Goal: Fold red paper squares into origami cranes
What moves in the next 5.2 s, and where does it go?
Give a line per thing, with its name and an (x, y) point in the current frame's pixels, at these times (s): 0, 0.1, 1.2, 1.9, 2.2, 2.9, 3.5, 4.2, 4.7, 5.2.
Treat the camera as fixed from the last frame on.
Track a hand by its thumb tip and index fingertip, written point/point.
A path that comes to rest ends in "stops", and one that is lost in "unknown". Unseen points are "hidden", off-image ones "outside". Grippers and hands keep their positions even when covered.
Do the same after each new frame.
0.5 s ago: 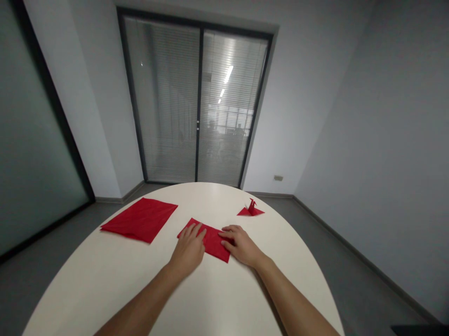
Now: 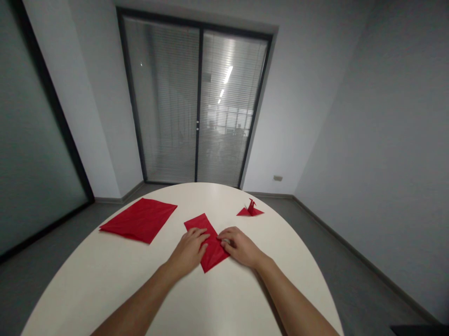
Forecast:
left hand: (205, 243)/(212, 235) (206, 243)/(214, 238) (213, 256)/(218, 247) (211, 255)/(215, 253) (213, 253)/(214, 242) (210, 248)/(214, 244) (212, 249)/(220, 241) (211, 249)/(219, 240) stops
right hand: (224, 243)/(215, 239) (224, 244)/(215, 238) (221, 264)/(216, 240) (229, 235)/(228, 224) (236, 243)/(223, 230) (227, 237)/(224, 232) (223, 237)/(216, 230) (212, 249)/(212, 232) (215, 251)/(214, 232) (218, 248)/(215, 232)

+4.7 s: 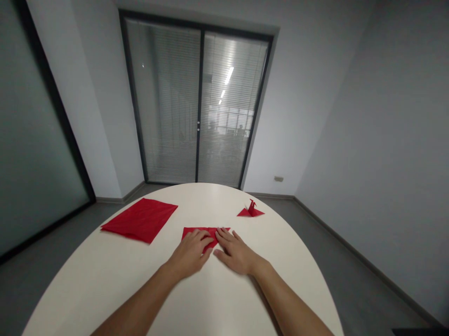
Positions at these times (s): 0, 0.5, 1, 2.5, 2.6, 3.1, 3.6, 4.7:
partly folded red paper: (207, 237) (206, 237) (209, 236) (219, 242) (219, 244) (219, 247) (212, 247) (213, 234)
left hand: (211, 248)/(216, 241) (210, 248)/(216, 240) (213, 244)/(218, 241) (213, 227)/(212, 235) (212, 226)/(210, 236) (206, 235)/(204, 248) (199, 237)/(195, 242) (208, 245)/(212, 246)
right hand: (215, 251)/(214, 232) (218, 248)/(215, 233) (218, 241)/(215, 242) (228, 225)/(225, 219) (224, 228)/(224, 223) (222, 232)/(222, 224) (207, 269)/(203, 244) (220, 253)/(217, 240)

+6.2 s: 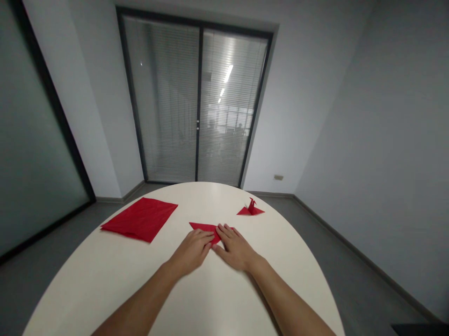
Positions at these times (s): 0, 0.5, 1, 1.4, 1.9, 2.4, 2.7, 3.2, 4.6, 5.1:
partly folded red paper: (213, 233) (212, 236) (213, 237) (213, 238) (217, 244) (211, 241) (211, 238) stops
right hand: (212, 245)/(216, 228) (216, 244)/(216, 229) (223, 236)/(221, 232) (223, 236)/(222, 237) (221, 241)/(220, 236) (222, 243)/(217, 245) (225, 241)/(215, 232) (223, 240)/(217, 237) (220, 242)/(215, 238) (221, 237)/(217, 240)

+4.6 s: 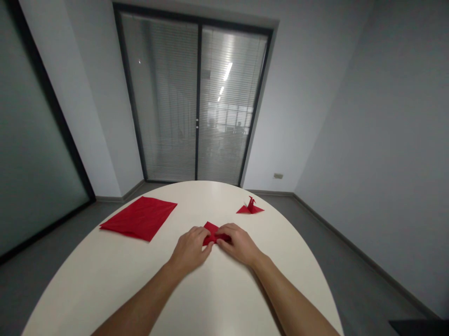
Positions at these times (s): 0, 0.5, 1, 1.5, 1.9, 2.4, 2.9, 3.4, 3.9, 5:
left hand: (209, 241)/(210, 240) (208, 241)/(209, 240) (208, 239)/(209, 240) (206, 234)/(208, 236) (202, 234)/(207, 231) (199, 228)/(203, 220) (199, 231)/(203, 224) (203, 234)/(208, 229) (206, 244)/(215, 233) (211, 247)/(210, 231)
right hand: (220, 241)/(215, 236) (221, 236)/(217, 238) (222, 241)/(217, 236) (226, 236)/(220, 226) (225, 238)/(220, 232) (227, 237)/(216, 224) (227, 236)/(213, 224) (222, 243)/(209, 233) (218, 243)/(209, 237) (219, 244)/(216, 228)

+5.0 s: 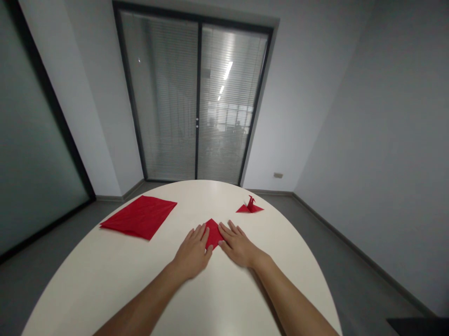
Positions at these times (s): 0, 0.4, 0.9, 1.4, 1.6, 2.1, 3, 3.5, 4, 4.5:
left hand: (211, 246)/(210, 229) (211, 245)/(210, 228) (208, 245)/(207, 227) (210, 250)/(213, 230) (212, 255)/(218, 234) (207, 244)/(207, 227) (209, 246)/(215, 234) (207, 245)/(214, 235) (209, 246)/(214, 237) (208, 242)/(212, 245)
right hand: (219, 242)/(217, 226) (216, 248)/(213, 228) (212, 265)/(208, 236) (213, 249)/(212, 230) (217, 244)/(216, 227) (215, 253)/(209, 232) (222, 245)/(215, 230) (228, 244)/(220, 232) (229, 243)/(219, 234) (225, 240)/(220, 233)

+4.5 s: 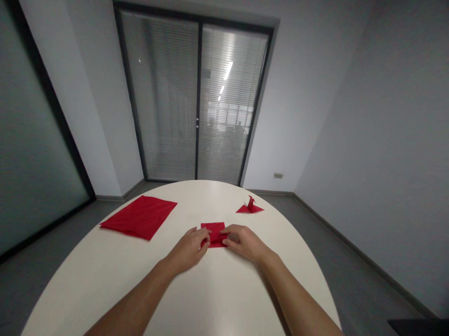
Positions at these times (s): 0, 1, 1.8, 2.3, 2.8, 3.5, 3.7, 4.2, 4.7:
left hand: (207, 242)/(211, 245) (208, 239)/(212, 239) (211, 245)/(217, 241) (209, 248)/(218, 240) (207, 253)/(216, 239) (208, 253)/(213, 246) (209, 247)/(213, 246) (207, 237)/(212, 233) (206, 239)/(215, 234)
right hand: (224, 241)/(219, 234) (223, 232)/(219, 224) (216, 239)/(211, 235) (217, 252)/(212, 230) (231, 244)/(216, 232) (232, 242)/(213, 235) (230, 242)/(214, 238) (221, 245)/(217, 246) (224, 244)/(215, 246)

